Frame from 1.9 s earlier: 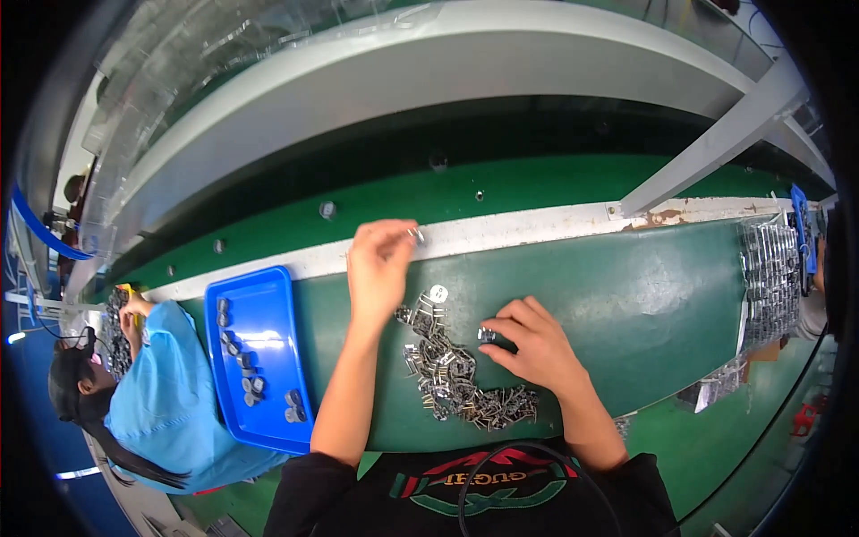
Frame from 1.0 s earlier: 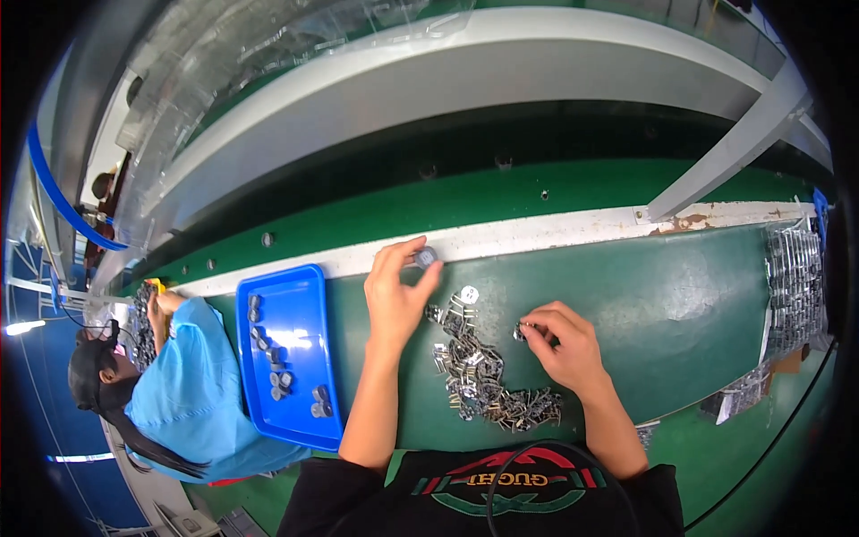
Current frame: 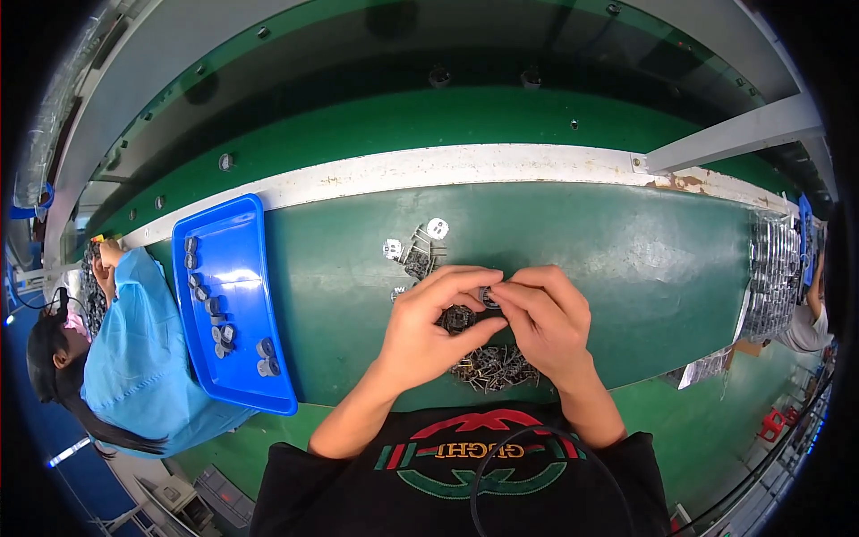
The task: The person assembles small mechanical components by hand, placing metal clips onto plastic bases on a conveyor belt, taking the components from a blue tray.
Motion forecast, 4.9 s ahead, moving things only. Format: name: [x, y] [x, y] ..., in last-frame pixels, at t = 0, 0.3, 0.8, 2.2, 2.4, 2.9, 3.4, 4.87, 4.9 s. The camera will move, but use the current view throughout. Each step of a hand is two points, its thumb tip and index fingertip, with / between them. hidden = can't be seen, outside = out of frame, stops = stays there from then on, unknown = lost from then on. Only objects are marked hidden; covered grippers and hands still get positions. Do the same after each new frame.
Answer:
gray round plastic base: [489, 297] [446, 225] [365, 108] [585, 93] stops
gray round plastic base: [225, 161] [225, 161] [225, 161] [418, 200] [477, 245] [480, 282] [474, 293] [368, 96] [368, 96]
pronged metal clip: [491, 297] [454, 227] [369, 105] [586, 89] stops
pronged metal clip: hidden hidden hidden [495, 264] [498, 257] [492, 283] [487, 292] [367, 92] [367, 92]
left hand: [490, 314]/[495, 273] [442, 232]/[443, 204] [364, 105]/[354, 98] [422, 218]/[423, 177] [473, 274]/[482, 223] [477, 304]/[505, 231] [474, 311]/[509, 237] [306, 129]/[288, 114] [291, 140]/[270, 123]
right hand: [497, 296]/[502, 285] [499, 292]/[493, 273] [475, 307]/[479, 303] [498, 265]/[503, 253] [503, 257]/[507, 244] [500, 282]/[503, 272] [493, 295]/[494, 284] [441, 224]/[436, 218] [453, 226]/[448, 219]

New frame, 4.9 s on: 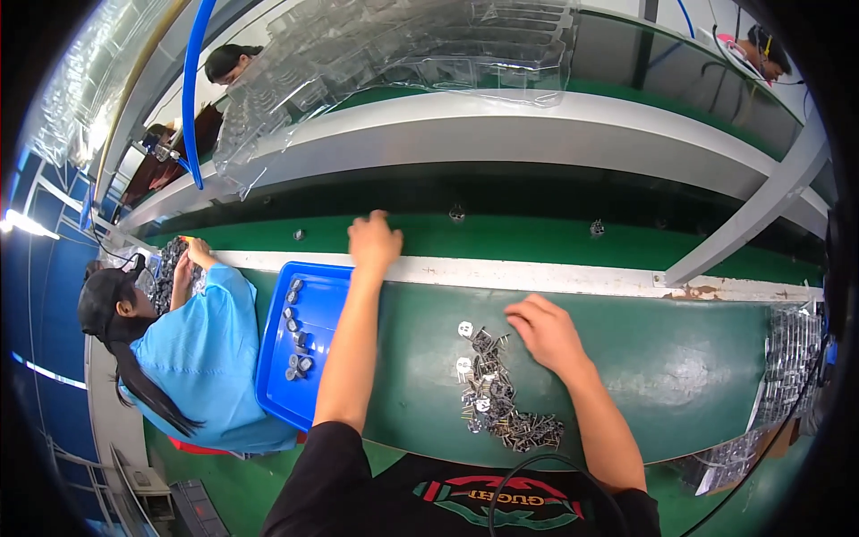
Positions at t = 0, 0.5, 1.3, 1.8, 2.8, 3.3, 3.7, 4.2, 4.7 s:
gray round plastic base: [350, 234] [454, 256] [524, 331] [525, 333] [472, 250] [456, 226] [457, 207] stops
gray round plastic base: [298, 234] [298, 234] [298, 234] [298, 234] [298, 234] [298, 234] [298, 234] [443, 252] [525, 313]
pronged metal clip: hidden [533, 339] [532, 345] [526, 350] [476, 258] [458, 227] [457, 206] stops
left hand: [396, 233]/[381, 215] [451, 278]/[449, 252] [518, 367]/[521, 338] [523, 372]/[523, 347] [515, 360]/[515, 336] [447, 223]/[446, 216] [424, 202]/[413, 192] [438, 263]/[434, 247] [523, 359]/[523, 318]
right hand: [511, 323]/[508, 317] [536, 341]/[536, 332] [541, 356]/[541, 341] [538, 361]/[532, 340] [528, 361]/[525, 332] [513, 342]/[503, 322] [530, 342]/[522, 332] [531, 347]/[530, 339] [540, 344]/[543, 335]

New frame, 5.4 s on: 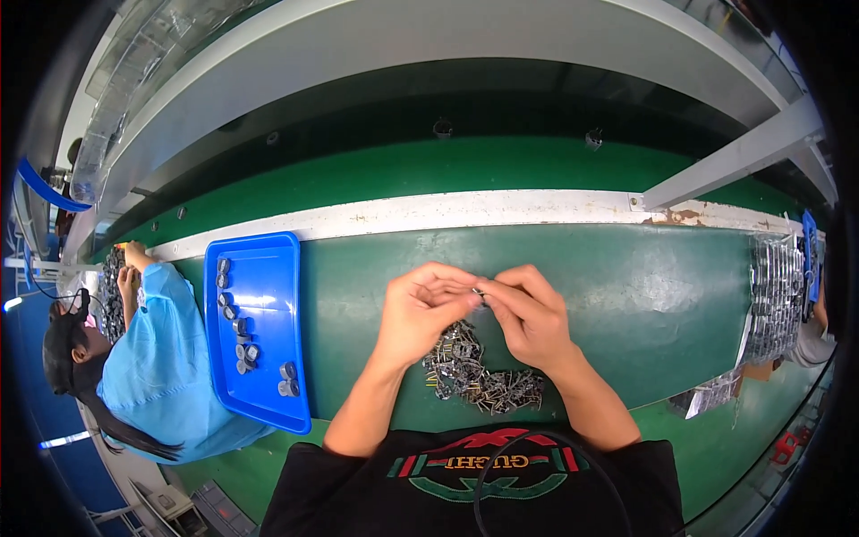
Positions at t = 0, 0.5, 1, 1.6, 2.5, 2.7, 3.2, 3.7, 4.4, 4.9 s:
gray round plastic base: [478, 294] [378, 156] [565, 142] stops
gray round plastic base: [272, 137] [272, 137] [322, 164] [482, 261] [502, 286] [508, 295] [498, 292] [367, 154] [377, 114] [377, 114]
gray round plastic base: [181, 211] [181, 211] [181, 211] [181, 211] [181, 211] [181, 211] [181, 211] [181, 211] [297, 231] [477, 267]
pronged metal clip: [481, 295] [380, 155] [565, 140] stops
pronged metal clip: hidden hidden hidden [511, 296] [502, 297] [500, 304] [489, 295] [368, 152] [377, 112] [377, 112]
pronged metal clip: hidden hidden hidden hidden hidden hidden hidden hidden [495, 308] [507, 278]
left hand: [471, 304]/[471, 277] [370, 156]/[365, 146] [309, 141]/[303, 116] [440, 281]/[448, 244] [474, 318]/[477, 276] [476, 322]/[480, 284] [472, 311]/[477, 280] [367, 156]/[360, 151] [260, 194]/[253, 185] [471, 292]/[465, 252]
right hand: [490, 299]/[483, 282] [470, 305]/[456, 290] [488, 300]/[482, 292] [494, 302]/[499, 291] [500, 300]/[506, 290] [494, 305]/[500, 298] [493, 303]/[488, 288] [455, 308]/[444, 298] [490, 295]/[485, 287] [505, 281]/[497, 272]

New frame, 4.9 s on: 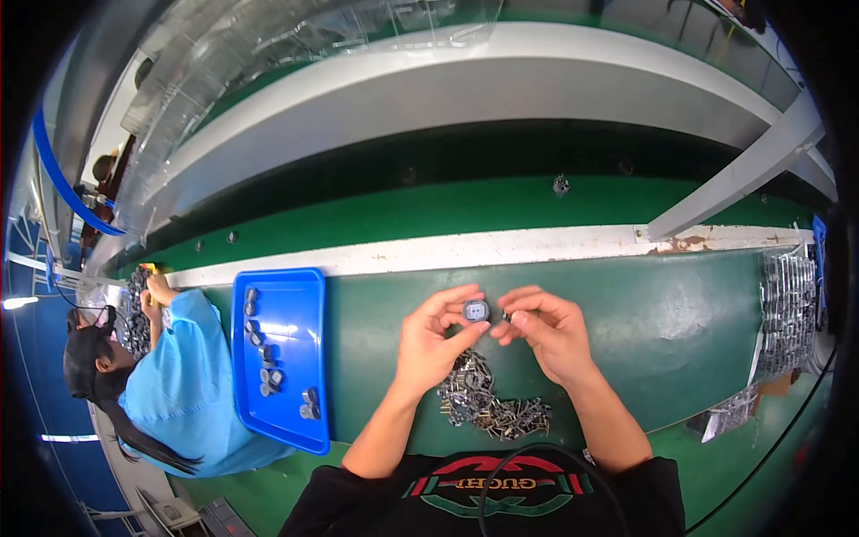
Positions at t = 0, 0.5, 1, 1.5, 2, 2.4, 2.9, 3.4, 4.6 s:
gray round plastic base: [475, 310] [474, 330] [484, 333] [486, 338] [475, 321] [376, 209] [407, 192] stops
gray round plastic base: [232, 236] [232, 236] [232, 236] [232, 236] [232, 236] [232, 236] [312, 253] [455, 282] [489, 324]
pronged metal clip: [507, 317] [506, 326] [502, 335] [493, 339] [479, 322] [378, 209] [407, 189] stops
left hand: [483, 327]/[477, 291] [497, 347]/[493, 313] [504, 353]/[503, 317] [503, 355]/[503, 321] [473, 324]/[482, 305] [381, 196]/[376, 191] [298, 220]/[285, 219] [455, 289]/[451, 262] [473, 324]/[459, 302]
right hand: [513, 317]/[506, 309] [517, 337]/[521, 313] [517, 333]/[513, 320] [506, 340]/[506, 331] [505, 331]/[497, 315] [473, 332]/[460, 314] [498, 309]/[493, 306] [516, 312]/[515, 298] [499, 334]/[490, 308]

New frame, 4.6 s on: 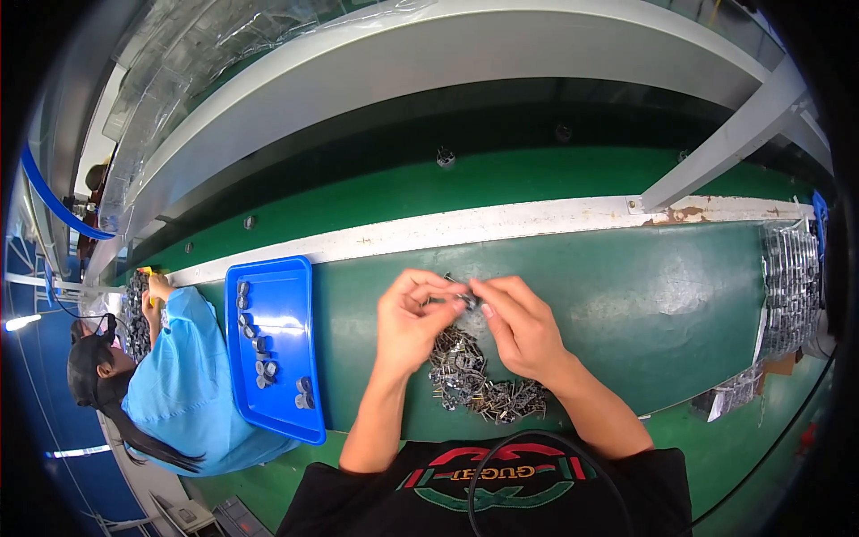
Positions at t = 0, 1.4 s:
gray round plastic base: [467, 301] [311, 192]
left hand: [459, 304]/[443, 281] [323, 188]/[316, 176]
right hand: [487, 313]/[475, 286] [477, 294]/[479, 293]

